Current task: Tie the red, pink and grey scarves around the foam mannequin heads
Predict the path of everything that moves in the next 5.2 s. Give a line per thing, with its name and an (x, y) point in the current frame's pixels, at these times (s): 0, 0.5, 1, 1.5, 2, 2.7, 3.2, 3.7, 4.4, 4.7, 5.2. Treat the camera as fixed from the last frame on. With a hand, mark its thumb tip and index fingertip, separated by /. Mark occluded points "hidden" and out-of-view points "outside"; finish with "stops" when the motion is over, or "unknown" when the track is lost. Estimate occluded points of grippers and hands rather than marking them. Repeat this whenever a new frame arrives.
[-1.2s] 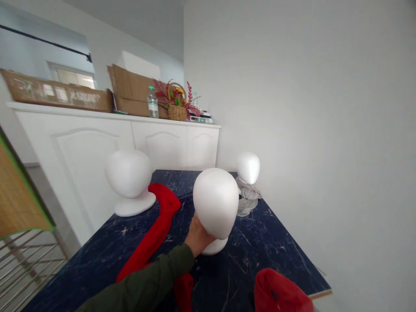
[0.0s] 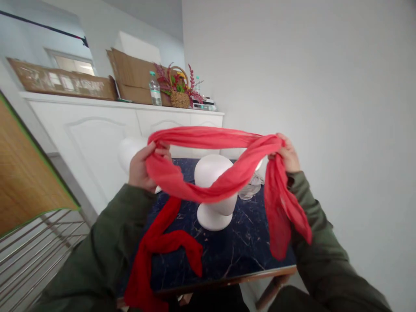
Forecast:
white foam mannequin head: (215, 192) (215, 192) (215, 192) (215, 192) (215, 192) (215, 192) (215, 192) (205, 188) (217, 183) (225, 183) (268, 176)
pink scarf: (244, 169) (187, 184) (210, 217) (202, 221) (205, 235) (198, 234) (204, 227) (200, 219) (204, 214) (211, 215) (256, 197)
left hand: (156, 146)/(172, 146) (185, 175)/(189, 176) (211, 229)/(212, 212) (201, 213)/(210, 213) (207, 223)/(208, 227) (209, 233)/(216, 224) (205, 229)/(209, 227) (191, 212)/(192, 213) (193, 210)/(194, 210) (200, 212)/(200, 212) (202, 213)/(206, 209)

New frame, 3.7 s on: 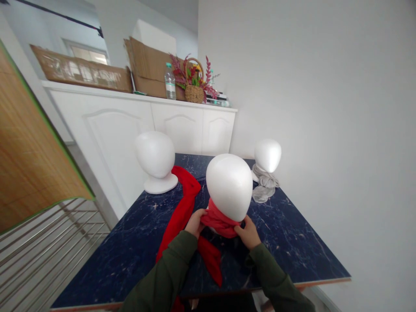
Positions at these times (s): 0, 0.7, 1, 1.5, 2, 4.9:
white foam mannequin head: (229, 191) (243, 187) (252, 188) (292, 181) (286, 178) (290, 180)
white foam mannequin head: (157, 160) (157, 160) (157, 160) (157, 160) (157, 160) (217, 199)
pink scarf: (220, 223) (224, 218) (232, 220) (275, 202) (270, 196) (270, 198)
left hand: (208, 213)/(209, 214) (211, 212)/(212, 211) (220, 215)/(219, 214) (221, 215)/(223, 211) (219, 216)/(221, 211) (218, 226)/(207, 207)

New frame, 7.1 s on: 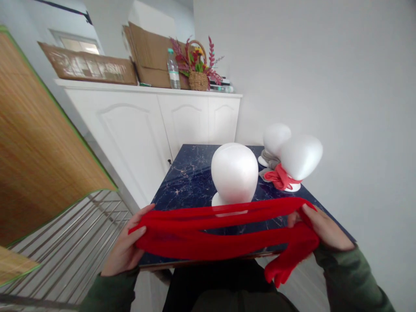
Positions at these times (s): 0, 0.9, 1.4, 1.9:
red scarf: (228, 234) (250, 188) (263, 159) (261, 207)
right hand: (300, 205)/(290, 221) (315, 150)/(310, 164) unknown

